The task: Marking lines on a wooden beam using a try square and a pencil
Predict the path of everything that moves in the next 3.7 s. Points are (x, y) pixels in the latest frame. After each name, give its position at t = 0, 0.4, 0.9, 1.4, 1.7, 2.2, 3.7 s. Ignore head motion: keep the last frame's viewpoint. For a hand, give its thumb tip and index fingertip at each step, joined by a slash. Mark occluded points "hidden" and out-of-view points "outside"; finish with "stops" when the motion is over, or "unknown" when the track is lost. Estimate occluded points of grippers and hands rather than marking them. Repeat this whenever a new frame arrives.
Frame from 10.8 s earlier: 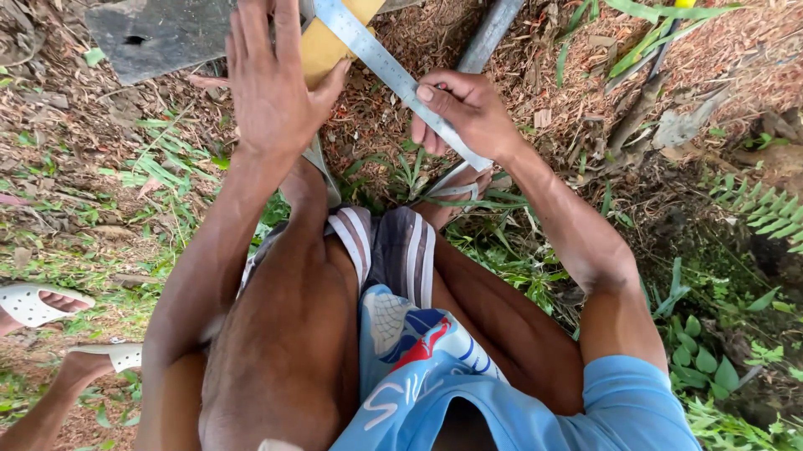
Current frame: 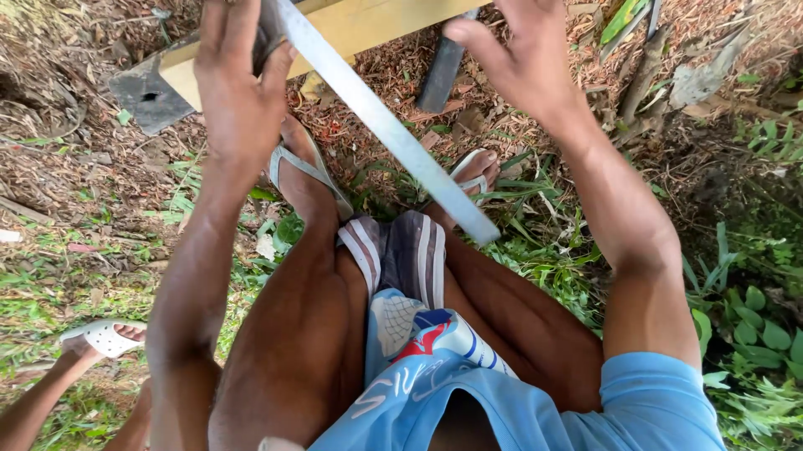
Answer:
light yellow wooden beam: (395, 18) outside outside outside outside outside outside
metal try square: (333, 69) (342, 31) (349, 18) (338, 7) (345, 26) (319, 45) (317, 38)
yellow pencil: hidden (433, 74) (436, 55) (441, 55) (438, 57) (405, 76) (391, 79)
left hand: (291, 41)/outside (320, 32)/outside (346, 22)/outside (368, 18)/outside (328, 69)/outside (298, 70)/outside (324, 39)/outside
right hand: (467, 30)/(451, 24) (405, 108)/(421, 71) (409, 90)/(421, 54) (411, 92)/(423, 58) (414, 92)/(421, 62) (389, 113)/(396, 83) (388, 107)/(385, 90)

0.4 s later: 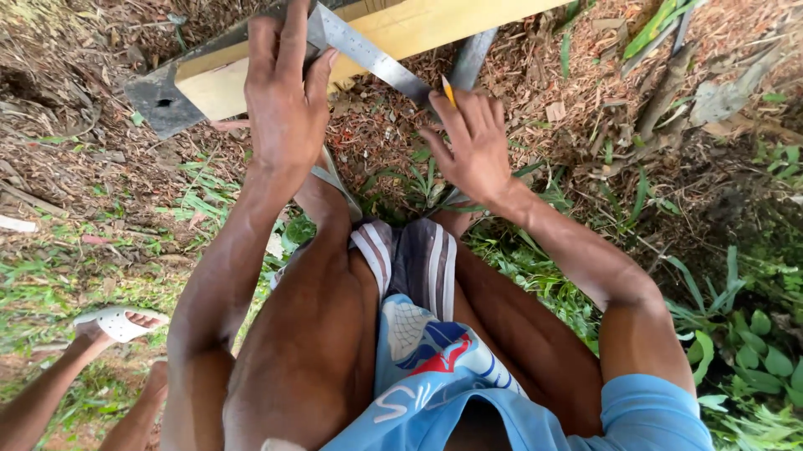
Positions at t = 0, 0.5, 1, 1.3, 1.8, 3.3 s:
light yellow wooden beam: (433, 20) outside outside outside (423, 19) (382, 18)
metal try square: (360, 50) (367, 36) (357, 25) (362, 41) (335, 61) (334, 56)
yellow pencil: (449, 93) (453, 72) (459, 73) (455, 75) (421, 92) (407, 95)
left hand: (338, 50)/outside (364, 45)/outside (387, 40)/outside (343, 81)/outside (314, 85)/(282, 9) (342, 61)/outside
right hand: (419, 125)/(438, 91) (424, 105)/(438, 72) (426, 109)/(441, 77) (429, 108)/(438, 80) (402, 127)/(411, 99) (402, 123)/(400, 106)

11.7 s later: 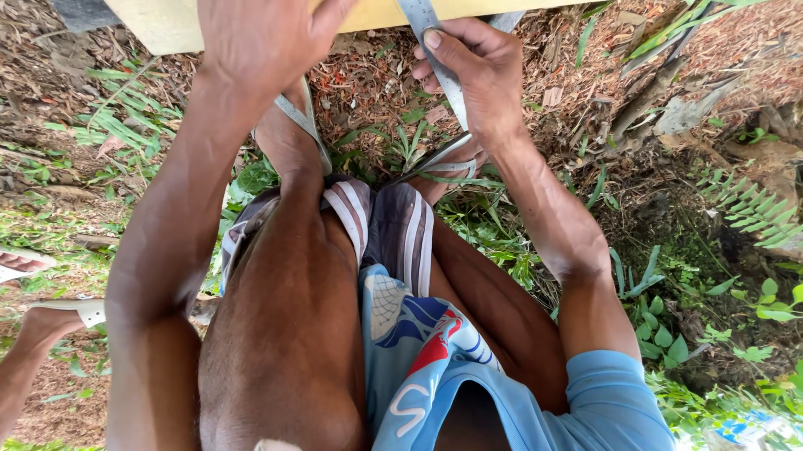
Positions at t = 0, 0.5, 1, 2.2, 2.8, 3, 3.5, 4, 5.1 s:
light yellow wooden beam: hidden (373, 11) hidden outside outside outside outside outside outside
metal try square: (419, 15) (420, 14) (422, 14) outside (426, 0) (425, 2) (422, 7) (422, 20) outside
yellow pencil: hidden hidden hidden hidden hidden outside (458, 12) (473, 45) hidden
right hand: (428, 38)/(425, 31) (430, 39)/(426, 33) (433, 38)/(428, 30) (436, 37)/(430, 27) (500, 71)/(498, 39) (455, 3)/outside (441, 3)/outside (478, 54)/(476, 28) (591, 18)/(572, 20)

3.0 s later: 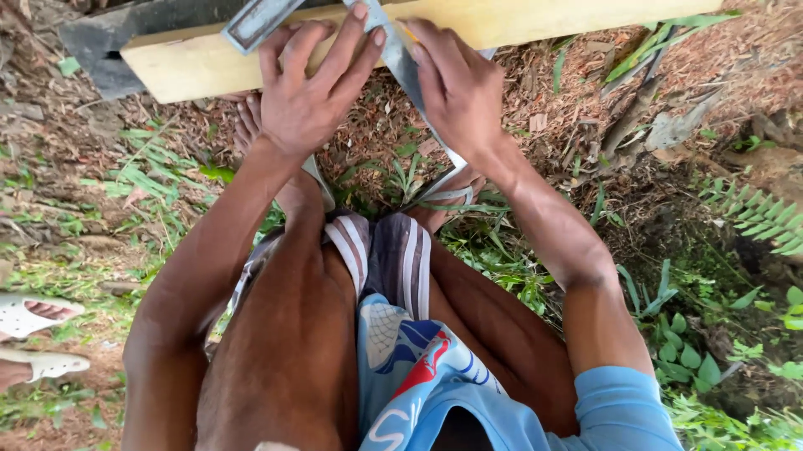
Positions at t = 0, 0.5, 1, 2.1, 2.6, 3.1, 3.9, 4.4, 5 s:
light yellow wooden beam: (445, 18) (445, 18) (445, 18) (436, 27) outside outside outside outside outside
metal try square: (395, 53) (392, 57) (397, 67) (556, 6) (565, 6) (363, 19) (331, 25) (343, 20) (343, 5)
yellow pencil: (410, 34) (425, 59) (440, 83) hidden hidden hidden (408, 38) (384, 41) (370, 23)
left hand: (366, 46)/(379, 32) (367, 47)/(377, 34) (370, 49)/(376, 33) (335, 80)/outside (314, 77)/(288, 12) (295, 11)/outside (273, 23)/(246, 1) (291, 21)/outside (297, 14)/outside
right hand: (423, 52)/(416, 32) (411, 52)/(404, 27) (446, 91)/(441, 70) (542, 53)/(525, 55) (554, 67)/(538, 72) (407, 110)/(391, 103) (414, 53)/(407, 17) (377, 48)/(382, 27) (369, 42)/(370, 10)

